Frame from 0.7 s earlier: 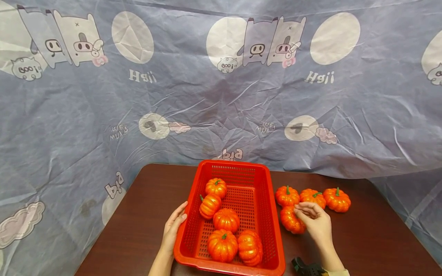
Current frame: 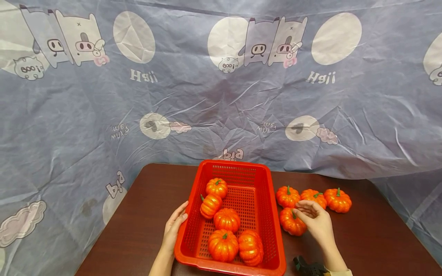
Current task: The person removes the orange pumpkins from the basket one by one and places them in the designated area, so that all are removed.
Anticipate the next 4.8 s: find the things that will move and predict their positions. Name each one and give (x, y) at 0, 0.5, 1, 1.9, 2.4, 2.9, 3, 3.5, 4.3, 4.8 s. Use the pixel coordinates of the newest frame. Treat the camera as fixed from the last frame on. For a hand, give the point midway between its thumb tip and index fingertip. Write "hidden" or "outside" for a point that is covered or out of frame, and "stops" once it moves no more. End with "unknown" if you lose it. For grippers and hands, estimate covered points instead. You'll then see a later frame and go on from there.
right hand: (302, 207) (302, 192) (288, 180) (244, 186) (236, 192) (231, 203) (231, 205) (231, 213) (233, 215) (233, 208)

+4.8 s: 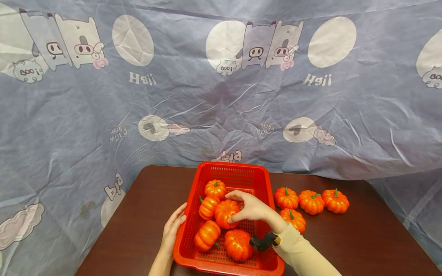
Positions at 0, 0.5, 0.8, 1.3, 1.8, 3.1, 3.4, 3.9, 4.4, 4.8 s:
orange toy pumpkin: (227, 214) (235, 202) (248, 192) (278, 186) (302, 192) (326, 216) (324, 219) (323, 222) (321, 226) (320, 227)
right hand: (231, 209) (243, 195) (258, 188) (289, 183) (313, 192) (337, 218) (334, 222) (332, 225) (331, 225) (330, 219)

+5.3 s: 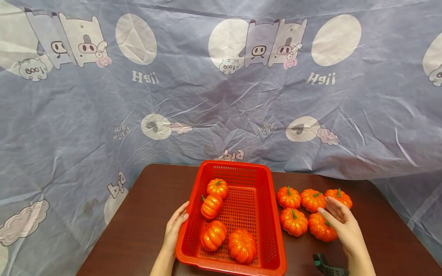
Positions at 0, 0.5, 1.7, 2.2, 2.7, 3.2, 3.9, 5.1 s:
orange toy pumpkin: (213, 235) (213, 235) (213, 235) (213, 235) (213, 235) (212, 235) (214, 230) (252, 194)
right hand: (328, 203) (307, 185) (222, 201) (214, 216) (214, 225) (215, 231) (218, 226) (263, 192)

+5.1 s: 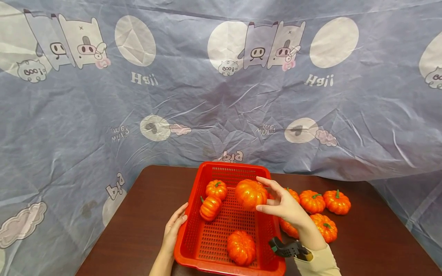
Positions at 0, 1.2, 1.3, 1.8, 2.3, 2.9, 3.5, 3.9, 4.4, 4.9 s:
orange toy pumpkin: (251, 195) (324, 200) (328, 200) (357, 204) (362, 214) (372, 226) (360, 231) (356, 229) (351, 228) (352, 228)
right hand: (262, 193) (337, 202) (342, 203) (372, 211) (383, 215) (385, 225) (369, 226) (366, 230) (371, 226) (366, 210)

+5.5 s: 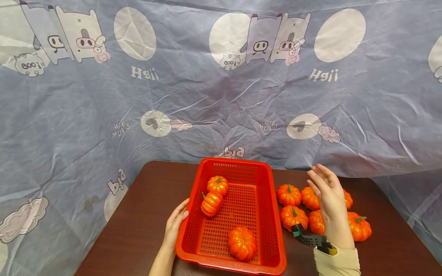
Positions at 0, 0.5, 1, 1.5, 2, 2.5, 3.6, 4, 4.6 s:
orange toy pumpkin: (212, 203) (212, 203) (212, 203) (212, 203) (212, 203) (212, 204) (212, 221) (213, 213) (231, 201)
right hand: (320, 169) (270, 159) (242, 169) (226, 183) (220, 192) (217, 196) (217, 218) (220, 209) (240, 197)

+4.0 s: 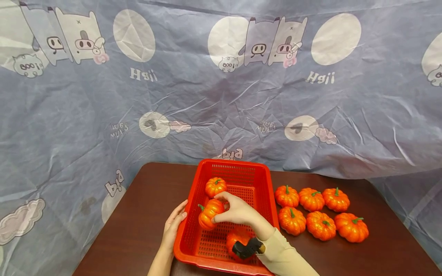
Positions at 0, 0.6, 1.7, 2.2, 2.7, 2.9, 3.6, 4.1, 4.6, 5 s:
orange toy pumpkin: (211, 214) (230, 202) (282, 210) (296, 223) (301, 238) (301, 246) (300, 250) (299, 253) stops
right hand: (218, 210) (238, 198) (295, 212) (309, 225) (312, 239) (312, 247) (310, 250) (314, 244) (310, 228) (296, 219)

